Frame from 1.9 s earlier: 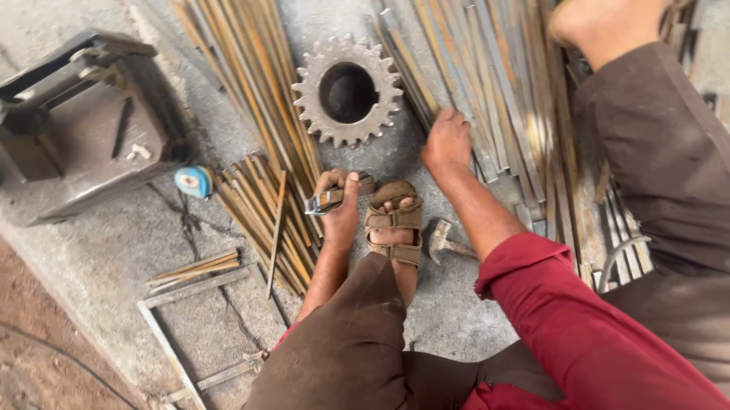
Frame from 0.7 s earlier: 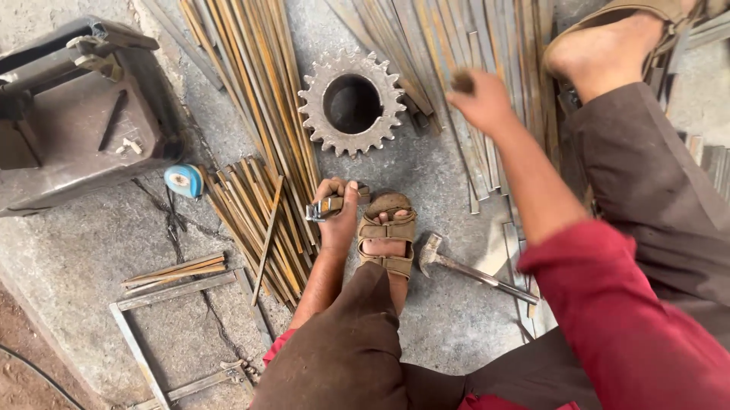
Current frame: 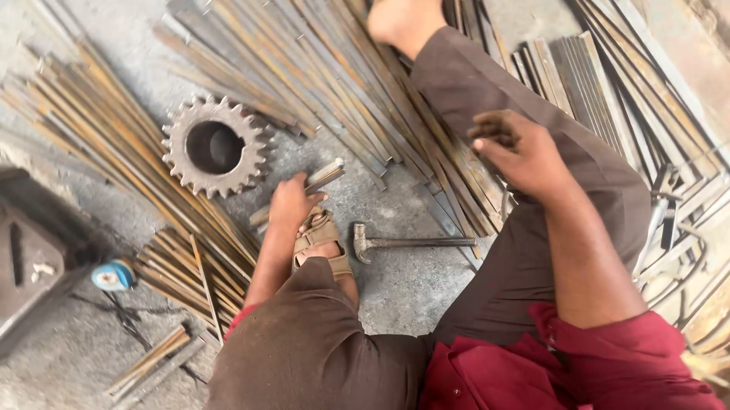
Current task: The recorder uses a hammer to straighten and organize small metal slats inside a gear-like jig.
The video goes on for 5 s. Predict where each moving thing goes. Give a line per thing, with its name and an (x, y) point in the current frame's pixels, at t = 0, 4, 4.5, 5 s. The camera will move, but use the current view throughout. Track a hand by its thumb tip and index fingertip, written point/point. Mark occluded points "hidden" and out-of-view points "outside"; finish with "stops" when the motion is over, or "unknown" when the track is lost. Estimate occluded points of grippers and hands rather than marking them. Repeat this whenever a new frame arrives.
bundle of short metal slats: (299, 194) (319, 181) stops
flat metal slat: hidden outside (389, 64) (356, 113)
flat metal slat: hidden outside (365, 42) (366, 73)
right hand: (478, 143)/(477, 122) (504, 32)/(520, 16) (386, 91)/(391, 96) (388, 117)/(397, 106)

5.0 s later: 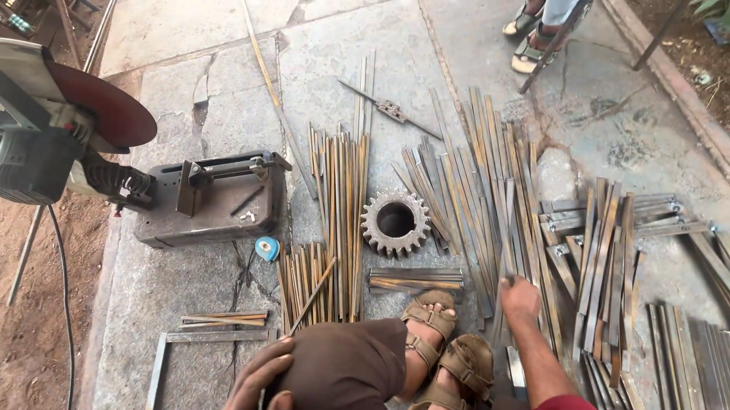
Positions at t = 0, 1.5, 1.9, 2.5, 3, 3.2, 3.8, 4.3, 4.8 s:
claw hammer: hidden hidden hidden hidden (477, 323) (470, 316) (482, 311) (458, 280) (513, 280)
flat metal slat: (503, 233) (390, 236) stops
left hand: (289, 390)/(283, 355) (297, 374)/(294, 353) (292, 379)/(288, 360) (274, 397)/(276, 374) (280, 387)/(279, 365) (273, 390)/(274, 367) (240, 397)/(248, 374) (244, 397)/(256, 379) (334, 291)/(326, 277)
right hand: (503, 280)/(513, 278) (465, 378)/(468, 364) (478, 374)/(478, 364) (490, 336)/(483, 328) (482, 334)/(479, 327) (478, 321)/(474, 318) (486, 318)/(475, 307) (480, 302)/(492, 297) (516, 302)/(530, 315)

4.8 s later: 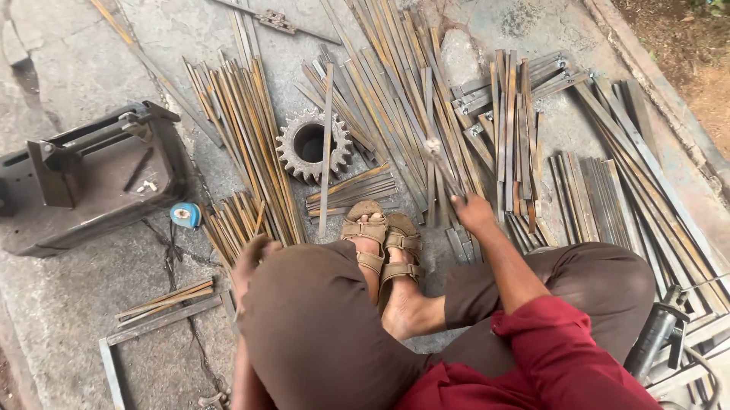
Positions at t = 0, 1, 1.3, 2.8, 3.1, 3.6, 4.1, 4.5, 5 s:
claw hammer: (446, 175) (431, 202) (430, 203) (357, 138) (356, 134) (360, 118) (346, 98) (340, 73) (344, 124)
flat metal slat: (326, 148) (279, 89) (277, 86) (312, 128) (313, 132) (310, 143) (323, 162) (336, 178) (327, 179)
left hand: (278, 250)/(264, 237) (313, 117)/(325, 111) (310, 117)/(324, 109) (330, 201)/(339, 206) (330, 200)/(338, 211) (328, 206)/(340, 215) (339, 235)/(347, 244) (347, 249)/(346, 262) (341, 248)/(333, 251)
right hand: (453, 195)/(466, 203) (436, 233)/(448, 238) (434, 235)/(444, 239) (368, 179)/(372, 182) (363, 173)/(370, 181) (368, 171)/(373, 167) (354, 139)/(363, 131) (354, 119)/(363, 121) (361, 150)/(368, 164)

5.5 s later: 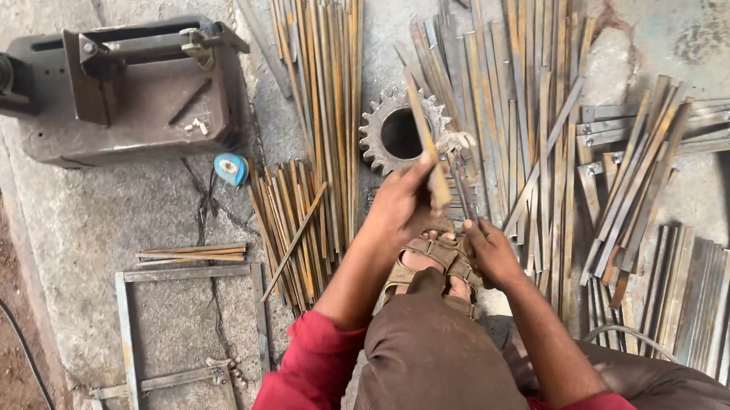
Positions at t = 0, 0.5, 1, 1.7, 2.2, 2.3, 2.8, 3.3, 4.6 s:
claw hammer: (462, 182) (458, 193) (425, 173) (475, 141) (483, 210) (483, 210) (483, 210) (476, 197) (549, 180)
flat metal slat: (425, 137) (425, 140) (393, 153) (393, 170) (436, 201) (430, 188) (421, 165) (416, 163) (393, 143)
left hand: (426, 159)/(445, 171) (421, 150)/(438, 161) (390, 239)/(393, 253) (383, 256)/(380, 263) (394, 231)/(389, 230) (376, 222)/(371, 212) (397, 220)/(385, 195) (417, 177)/(440, 165) (384, 223)/(391, 240)
right hand: (465, 223)/(466, 236) (462, 231)/(465, 240) (432, 216)/(443, 217) (470, 181)/(482, 185) (479, 215)/(484, 166) (476, 212)/(484, 188) (436, 214)/(432, 203) (470, 218)/(481, 207) (481, 197)/(479, 202)

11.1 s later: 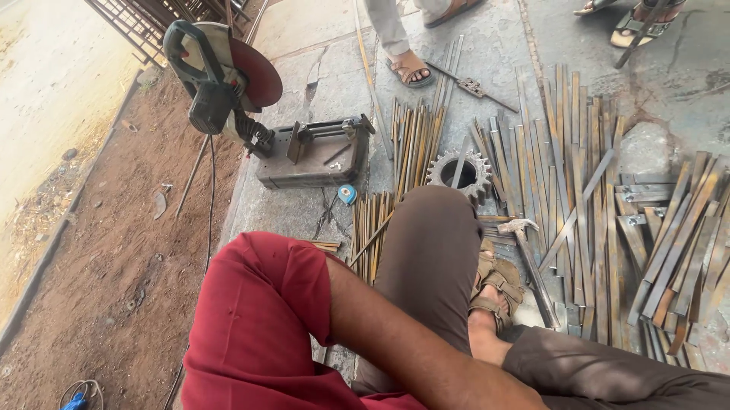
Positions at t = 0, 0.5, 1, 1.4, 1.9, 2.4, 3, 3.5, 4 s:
claw hammer: (532, 268) (532, 268) (532, 268) (532, 268) (532, 268) (532, 268) (532, 268) (532, 268) (519, 254)
flat metal slat: (459, 171) (459, 171) (459, 171) (459, 171) (459, 171) (459, 171) (437, 96) (442, 66) (433, 73)
left hand: outside outside/(586, 399) (472, 250)/(460, 222) (369, 223)/(358, 209) (355, 224)/(349, 216) (419, 227)/(413, 223) (451, 187)/(455, 189) (460, 143)/(469, 146) (453, 146)/(466, 148)

